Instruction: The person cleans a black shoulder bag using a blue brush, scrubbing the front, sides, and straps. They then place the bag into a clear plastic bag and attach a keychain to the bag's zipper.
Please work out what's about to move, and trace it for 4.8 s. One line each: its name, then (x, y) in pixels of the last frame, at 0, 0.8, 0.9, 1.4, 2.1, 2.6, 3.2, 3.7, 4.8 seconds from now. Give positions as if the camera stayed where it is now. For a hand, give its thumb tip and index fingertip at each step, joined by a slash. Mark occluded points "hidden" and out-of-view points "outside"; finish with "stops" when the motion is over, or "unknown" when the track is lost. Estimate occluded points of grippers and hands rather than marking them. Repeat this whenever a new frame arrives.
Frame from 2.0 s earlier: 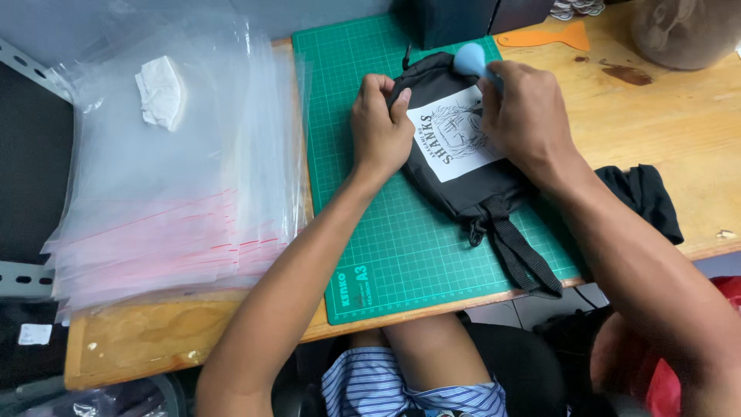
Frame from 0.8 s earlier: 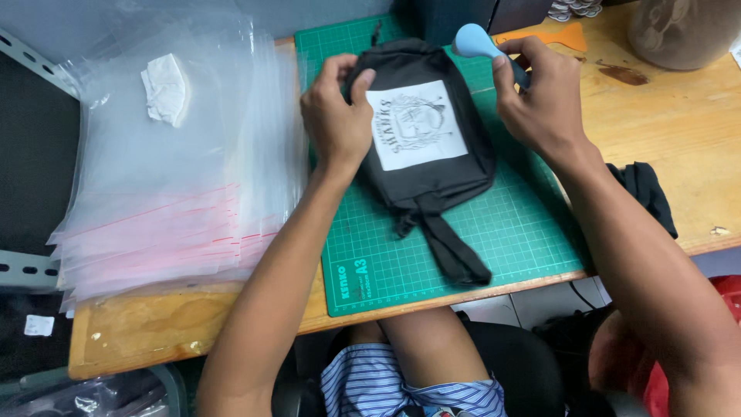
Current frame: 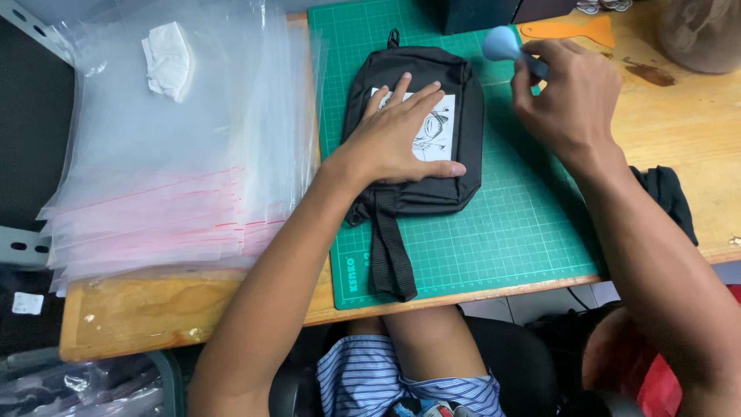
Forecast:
black shoulder bag with white print: (415, 130) (414, 130) (414, 129) (416, 129) (416, 129) (415, 131) (415, 130) (416, 129) (432, 122)
blue brush with white bristles: (519, 56) (510, 75) (502, 102) (497, 95) (497, 97) (501, 78) (507, 95) (509, 84) (483, 112)
left hand: (462, 175)/(443, 91) (457, 157)/(444, 100) (456, 157)/(444, 99) (460, 162)/(447, 98) (460, 162)/(446, 98) (458, 162)/(443, 99) (431, 127)/(443, 97) (434, 121)/(429, 106) (373, 101)/(348, 98)
right hand: (521, 62)/(527, 46) (521, 67)/(520, 69) (511, 94)/(515, 106) (503, 89)/(508, 90) (501, 90)/(506, 93) (504, 77)/(508, 72) (514, 86)/(519, 96) (519, 77)/(527, 83) (487, 100)/(494, 111)

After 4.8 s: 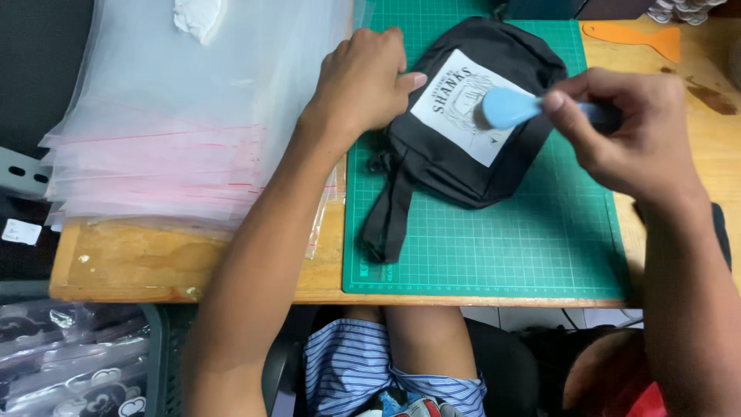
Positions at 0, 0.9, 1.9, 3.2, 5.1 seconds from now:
black shoulder bag with white print: (477, 112) (486, 105) (500, 106) (494, 106) (493, 88)
blue brush with white bristles: (540, 110) (504, 148) (473, 134) (494, 109) hidden
left hand: (418, 78)/(392, 70) (416, 164)/(378, 133) (410, 163)/(393, 129) (410, 167)/(390, 135) (471, 144)/(455, 83)
right hand: (548, 97)/(551, 111) (503, 148)/(503, 152) (474, 132)/(467, 126) (500, 109)/(501, 101) (610, 44)/(660, 95)

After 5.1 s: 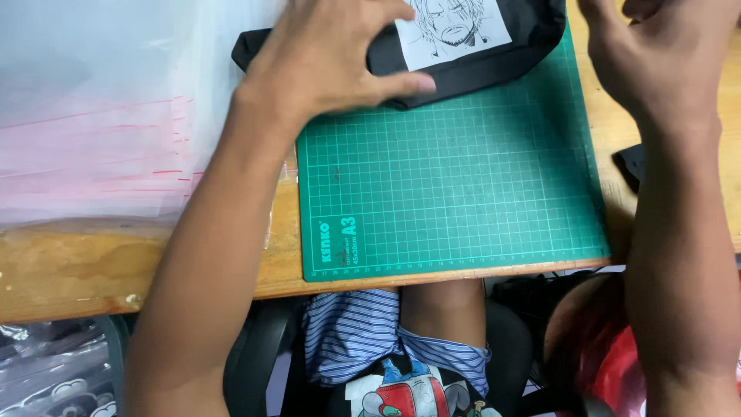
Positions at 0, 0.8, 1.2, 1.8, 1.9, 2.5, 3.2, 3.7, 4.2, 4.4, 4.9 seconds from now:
black shoulder bag with white print: (454, 32) (461, 5) outside outside outside outside outside (510, 32) (513, 40) (511, 42) (530, 13)
blue brush with white bristles: hidden (519, 18) outside (641, 23) (643, 30) (698, 24) outside (674, 13) (646, 10) (635, 1) outside
left hand: (434, 103)/(410, 29) (430, 34)/(439, 23) outside outside outside outside (530, 19)/outside outside/(495, 15) (513, 14)/(492, 24) (526, 1)/(477, 29) outside
right hand: outside/(643, 26) (502, 47)/(519, 20) outside (518, 32)/outside (530, 22)/outside outside outside outside (550, 0)/outside (535, 6)/outside (544, 5)/outside

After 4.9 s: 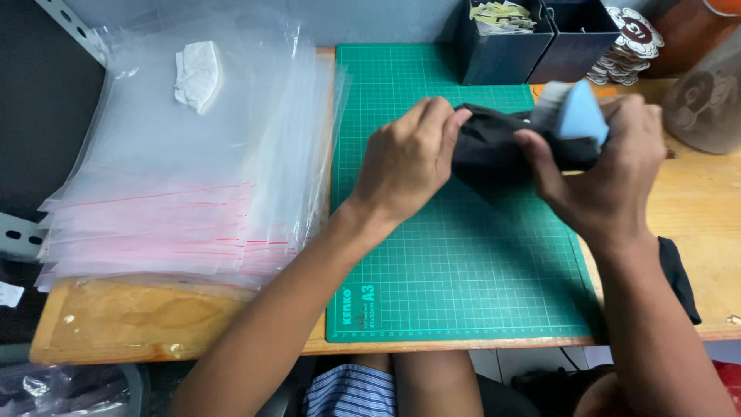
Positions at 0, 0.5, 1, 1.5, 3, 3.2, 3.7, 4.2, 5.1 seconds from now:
black shoulder bag with white print: (509, 141) (467, 103) (466, 105) (472, 103) (474, 109) (477, 106) (494, 124) (519, 109) (512, 97)
blue brush with white bristles: (579, 116) (583, 89) (568, 171) (629, 110) (633, 144) (635, 150) (614, 136) (627, 110) (593, 109)
left hand: (466, 118)/(445, 131) (392, 68)/(381, 90) (499, 158)/(491, 115) (491, 126)/(492, 113) (494, 115)/(484, 110) (497, 111)/(493, 103) (515, 124)/(494, 93) (491, 124)/(468, 125) (474, 120)/(439, 144)
right hand: (521, 134)/(595, 124) (531, 131)/(568, 108) (513, 152)/(556, 137) (537, 123)/(579, 134) (508, 151)/(584, 163) (507, 153)/(582, 162) (504, 141)/(568, 155) (517, 131)/(578, 135) (499, 139)/(554, 140)

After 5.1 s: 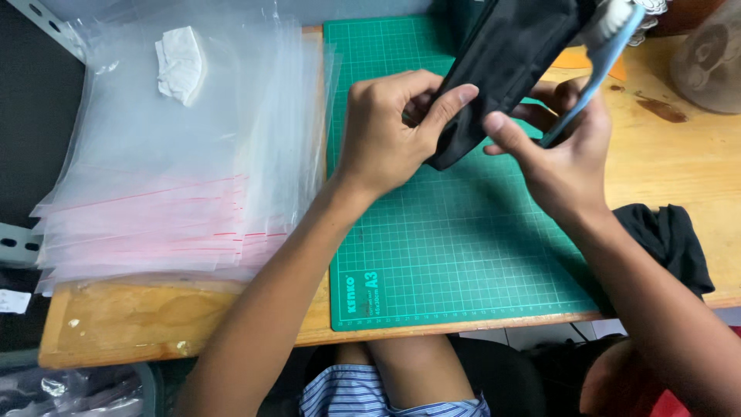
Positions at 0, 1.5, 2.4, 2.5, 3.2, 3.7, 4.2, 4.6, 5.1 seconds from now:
black shoulder bag with white print: (509, 64) (491, 77) (476, 103) (473, 103) (458, 67) (461, 91) (473, 97) (460, 80) (461, 90)
blue brush with white bristles: (597, 72) (483, 117) (597, 46) (542, 70) (494, 109) (543, 70) (589, 49) (558, 68) (570, 63)
left hand: (470, 91)/(434, 120) (434, 99)/(427, 89) (434, 102)/(427, 57) (432, 103)/(426, 59) (400, 74)/(384, 38) (420, 91)/(408, 38) (425, 99)/(418, 45) (410, 88)/(400, 39) (415, 92)/(407, 45)
right hand: (497, 111)/(557, 108) (504, 121)/(509, 143) (590, 50)/(582, 74) (550, 78)/(542, 91) (495, 119)/(507, 110) (534, 79)/(544, 80) (577, 56)/(580, 64) (550, 75)/(567, 78) (565, 64)/(577, 80)

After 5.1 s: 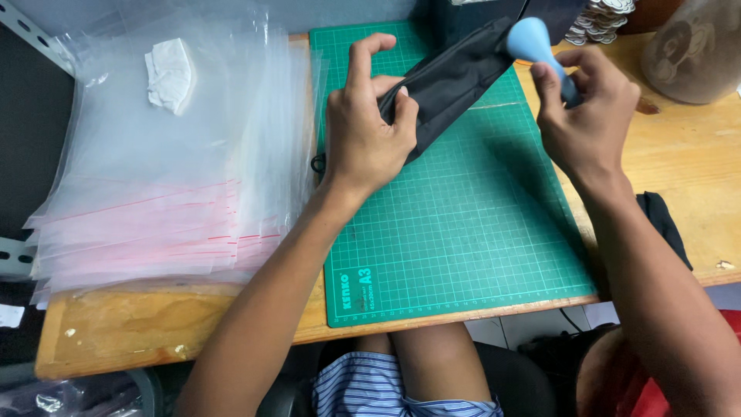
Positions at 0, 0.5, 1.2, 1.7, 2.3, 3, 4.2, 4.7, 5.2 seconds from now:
black shoulder bag with white print: (442, 88) (454, 97) (444, 72) (437, 76) (443, 76) (434, 75) (458, 88) (475, 92) (489, 79)
blue brush with white bristles: (545, 60) (571, 43) (495, 95) (528, 60) (574, 35) (459, 124) (539, 97) (495, 194) (565, 137)
left hand: (399, 92)/(390, 48) (413, 100)/(412, 59) (390, 83)/(381, 46) (387, 79)/(378, 47) (386, 77)/(382, 47) (383, 68)/(380, 57) (406, 81)/(397, 63) (429, 75)/(432, 78) (452, 109)/(449, 100)
right hand: (541, 61)/(553, 76) (566, 45)/(570, 68) (503, 94)/(513, 98) (530, 67)/(542, 81) (577, 51)/(575, 70) (464, 131)/(477, 130) (493, 129)/(545, 111) (457, 147)/(508, 168) (506, 99)/(539, 103)

